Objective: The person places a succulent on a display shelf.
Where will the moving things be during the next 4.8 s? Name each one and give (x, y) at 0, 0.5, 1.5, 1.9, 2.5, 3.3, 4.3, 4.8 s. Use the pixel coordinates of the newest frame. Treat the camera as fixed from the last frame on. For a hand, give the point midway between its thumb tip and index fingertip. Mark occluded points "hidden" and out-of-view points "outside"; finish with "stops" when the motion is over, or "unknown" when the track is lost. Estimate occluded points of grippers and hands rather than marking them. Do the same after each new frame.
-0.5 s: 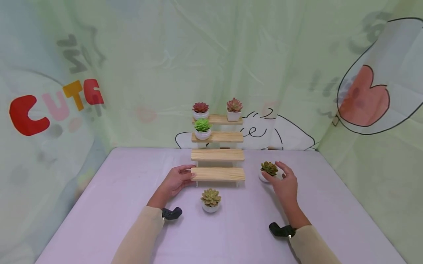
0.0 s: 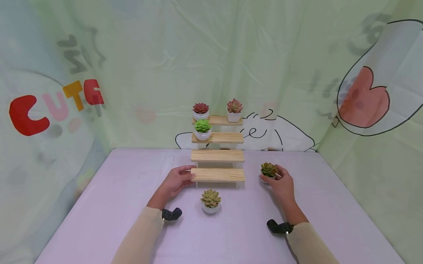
dark olive-green succulent in white pot: (268, 172) (268, 172) (265, 166) (260, 158) (251, 148) (237, 132) stops
right hand: (278, 169) (277, 172) (273, 166) (268, 159) (259, 148) (247, 133) (245, 131) (248, 137)

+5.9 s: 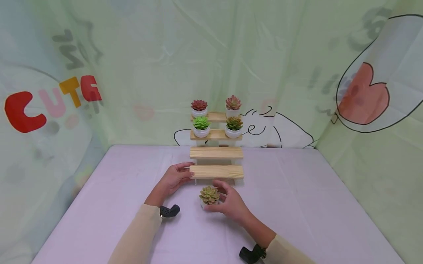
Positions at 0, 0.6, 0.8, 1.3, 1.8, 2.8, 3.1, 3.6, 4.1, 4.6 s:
pale yellow-green succulent in white pot: (210, 197) (209, 197) (210, 197) (209, 195) (206, 184) (203, 162) (202, 154) (203, 148) stops
right hand: (219, 193) (217, 199) (217, 198) (217, 196) (215, 184) (212, 162) (211, 154) (212, 149) stops

